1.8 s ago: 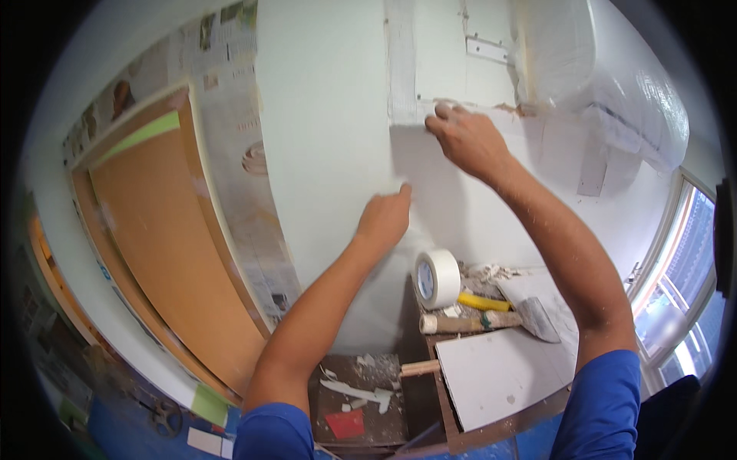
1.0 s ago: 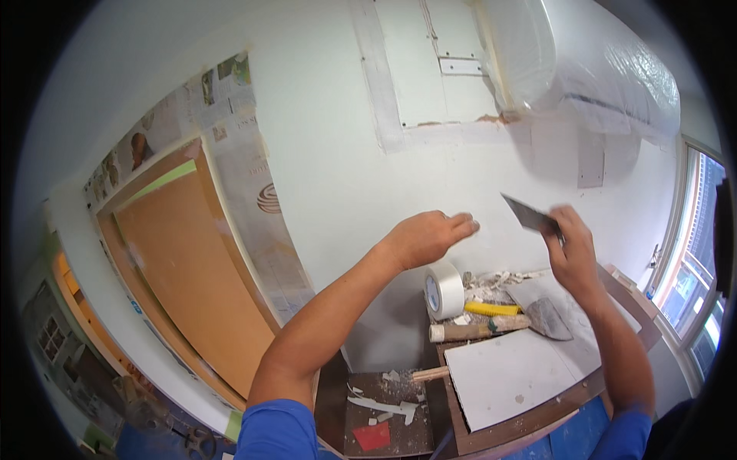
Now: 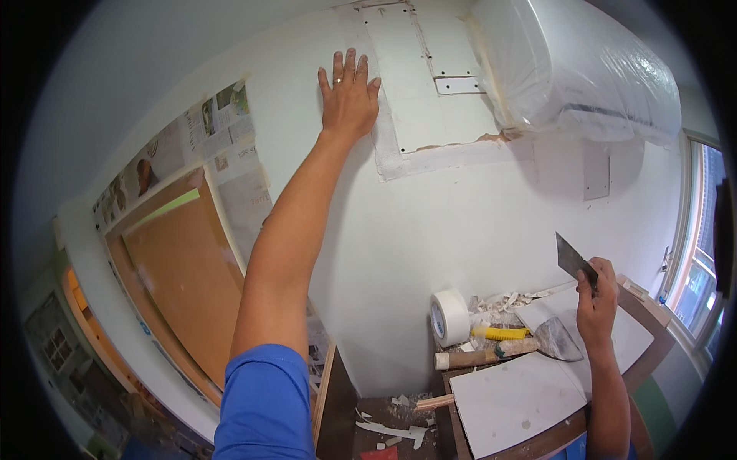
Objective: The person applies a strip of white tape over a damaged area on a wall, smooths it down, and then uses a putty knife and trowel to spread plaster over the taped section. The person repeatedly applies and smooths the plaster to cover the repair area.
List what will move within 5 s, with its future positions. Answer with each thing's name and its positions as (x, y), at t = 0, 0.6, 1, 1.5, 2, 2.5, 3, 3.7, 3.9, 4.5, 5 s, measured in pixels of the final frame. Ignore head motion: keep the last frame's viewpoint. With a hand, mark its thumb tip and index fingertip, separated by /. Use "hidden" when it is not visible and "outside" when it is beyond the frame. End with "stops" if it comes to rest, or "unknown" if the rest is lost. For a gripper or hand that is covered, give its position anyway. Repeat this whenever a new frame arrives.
left hand: (376, 82)/(363, 58) (372, 66)/(361, 42) unknown
right hand: (582, 272)/(583, 268) (587, 277)/(589, 270) (585, 280)/(588, 270) (585, 284)/(584, 271) (587, 286)/(587, 272) (586, 288)/(586, 274) (588, 287)/(586, 271) stops

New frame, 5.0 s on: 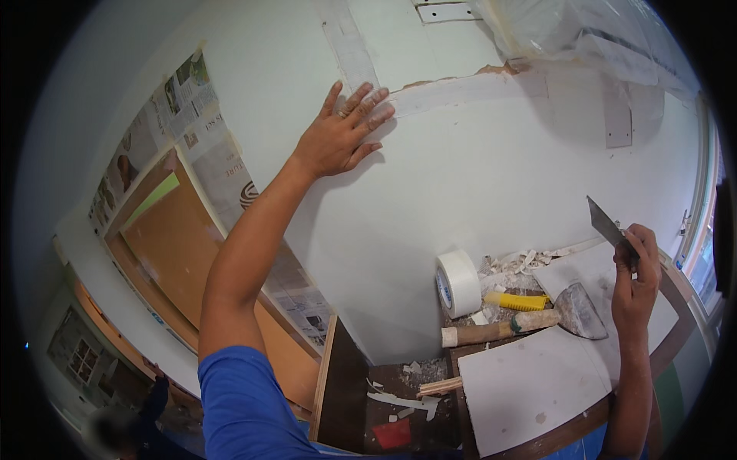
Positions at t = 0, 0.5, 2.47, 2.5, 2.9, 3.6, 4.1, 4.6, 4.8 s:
flat rectangular metal scraper blade: (610, 228) (613, 229) (597, 232) (593, 231) outside outside (397, 111) (429, 163) (545, 188)
left hand: (379, 139)/(392, 108) (382, 144)/(393, 114) (352, 59)/(345, 36) (353, 61)/(347, 38) (357, 58)/(354, 39) (354, 54)/(351, 34) (307, 60)/(299, 42) (310, 59)/(295, 37) (280, 61)/(262, 40)
right hand: (623, 254)/(622, 234) (628, 257)/(625, 233) (611, 255)/(607, 233) (607, 254)/(602, 232) outside outside (426, 129)/(404, 107) (466, 176)/(445, 154) (559, 214)/(553, 199)

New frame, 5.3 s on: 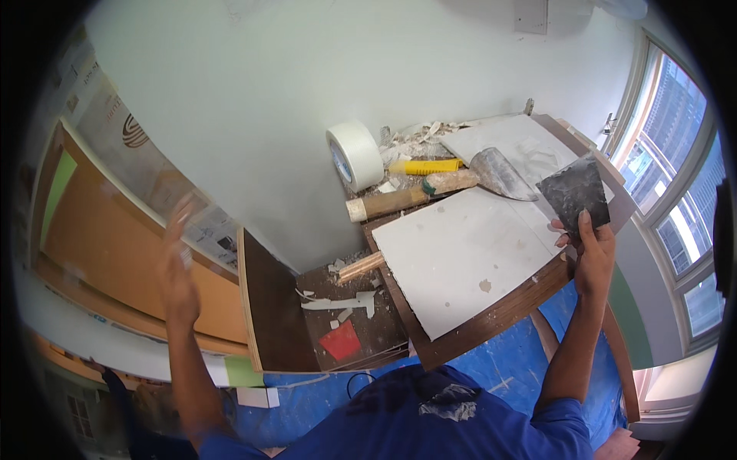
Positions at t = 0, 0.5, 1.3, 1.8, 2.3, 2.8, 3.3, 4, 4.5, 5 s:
flat rectangular metal scraper blade: (575, 195) (598, 197) (587, 199) (613, 203) (553, 156) (561, 180) (519, 102) (438, 179) (344, 124) (351, 176)
wide putty knife with wooden handle: (489, 176) (489, 176) (489, 176) (489, 176) (498, 159) (433, 133) (428, 156) (368, 190) (312, 191) (257, 183)
left hand: (166, 244)/(177, 210) (303, 415)/(316, 411) (315, 421)/(326, 422) (436, 207)/(429, 181) (459, 173)/(439, 158) (410, 173)/(406, 180) (378, 197)/(406, 204) (325, 250)/(310, 212) (262, 263)/(299, 236) (282, 254)/(255, 223)
right hand: (585, 208)/(571, 204) (605, 212)/(597, 201) (601, 234)/(595, 203) (620, 218)/(619, 204) (575, 168)/(566, 157) (571, 181)/(562, 172) (543, 137)/(536, 96) (452, 156)/(415, 151) (413, 149)/(339, 111) (387, 159)/(354, 158)

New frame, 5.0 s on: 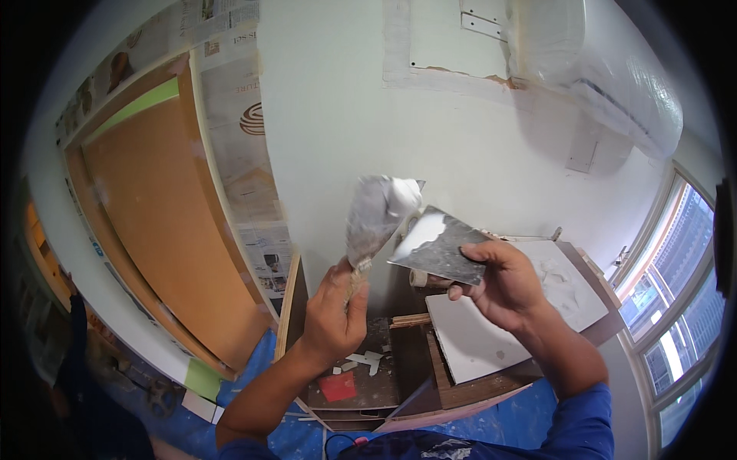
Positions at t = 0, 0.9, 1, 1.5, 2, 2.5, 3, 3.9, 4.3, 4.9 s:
flat rectangular metal scraper blade: (443, 246) outside outside (405, 29) (418, 174) (432, 131) hidden hidden (395, 1) (395, 23)
wide putty knife with wooden handle: (374, 223) (346, 288) (347, 288) (320, 250) (377, 213) (361, 181) (387, 241) (401, 259) (395, 252) (392, 250)
left hand: (365, 283)/(358, 251) (321, 335)/(320, 314) (322, 336)/(321, 315) (302, 297)/(312, 285) (327, 246)/(353, 244) (342, 241)/(341, 209) (356, 278)/(359, 251) (361, 291)/(366, 262) (364, 288)/(366, 260) (360, 286)/(362, 258)
right hand: (473, 242)/(446, 235) outside outside (439, 39)/(414, 24) (459, 189)/(432, 159) (454, 113)/(431, 118) outside outside (423, 7)/outside outside

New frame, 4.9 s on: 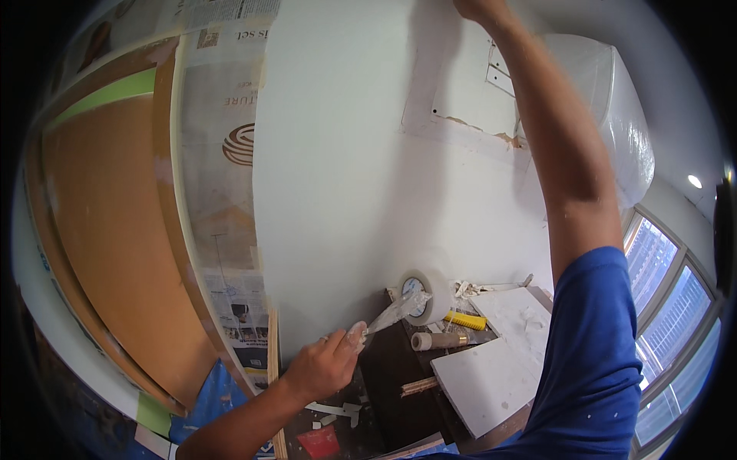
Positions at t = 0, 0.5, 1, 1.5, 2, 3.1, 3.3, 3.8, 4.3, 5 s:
flat rectangular metal scraper blade: (421, 61) (419, 85) (442, 248) (449, 118) (446, 52) (424, 122) (461, 223) (481, 304) (524, 278) (483, 302)
wide putty knife with wooden handle: (390, 314) (355, 277) (388, 258) (365, 269) (395, 287) (360, 264) (388, 272) (412, 275) (392, 298) (412, 308)
left hand: (354, 351)/(359, 324) (334, 326)/(333, 303) (342, 296)/(363, 301) (343, 314)/(355, 301) (367, 331)/(376, 316) (343, 312)/(351, 298) (346, 313)/(366, 308) (381, 341)/(382, 308) (351, 348)/(364, 327) (364, 362)/(367, 331)
right hand: outside (457, 105)/(434, 83) (478, 266)/(451, 242) (495, 32)/(478, 6) (472, 65)/(459, 57) (452, 151)/(442, 140) (471, 247)/(458, 225) (511, 288)/(490, 288) (529, 306)/(530, 268) (501, 291)/(469, 290)

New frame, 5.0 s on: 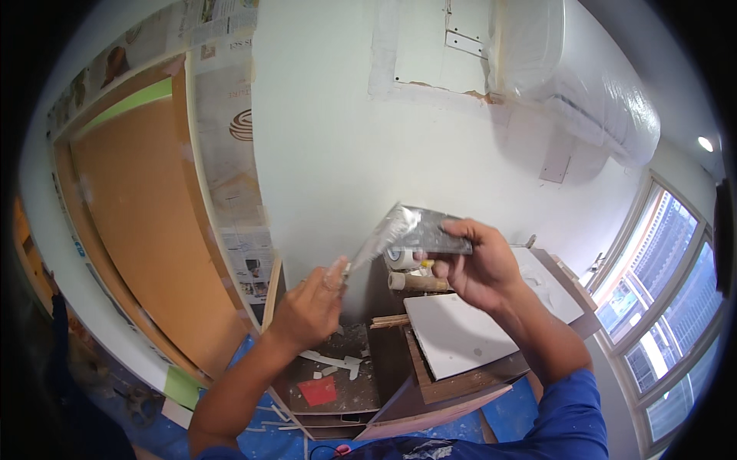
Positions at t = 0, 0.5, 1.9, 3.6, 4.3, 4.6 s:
flat rectangular metal scraper blade: (433, 231) (395, 14) (378, 107) (404, 189) (422, 28) (424, 91)
wide putty knife with wooden handle: (377, 242) (343, 288) (343, 291) (349, 222) (341, 258) (336, 257)
left hand: (336, 289)/(335, 259) (314, 324)/(314, 305) (313, 325)/(315, 310) (292, 264)/(317, 256) (316, 298)/(321, 288) (309, 296)/(317, 287)
right hand: (450, 221)/(420, 221) (416, 19)/(404, 10) (396, 124)/(383, 101) (418, 198)/(401, 169) (449, 41)/(432, 28) (439, 103)/(429, 84)

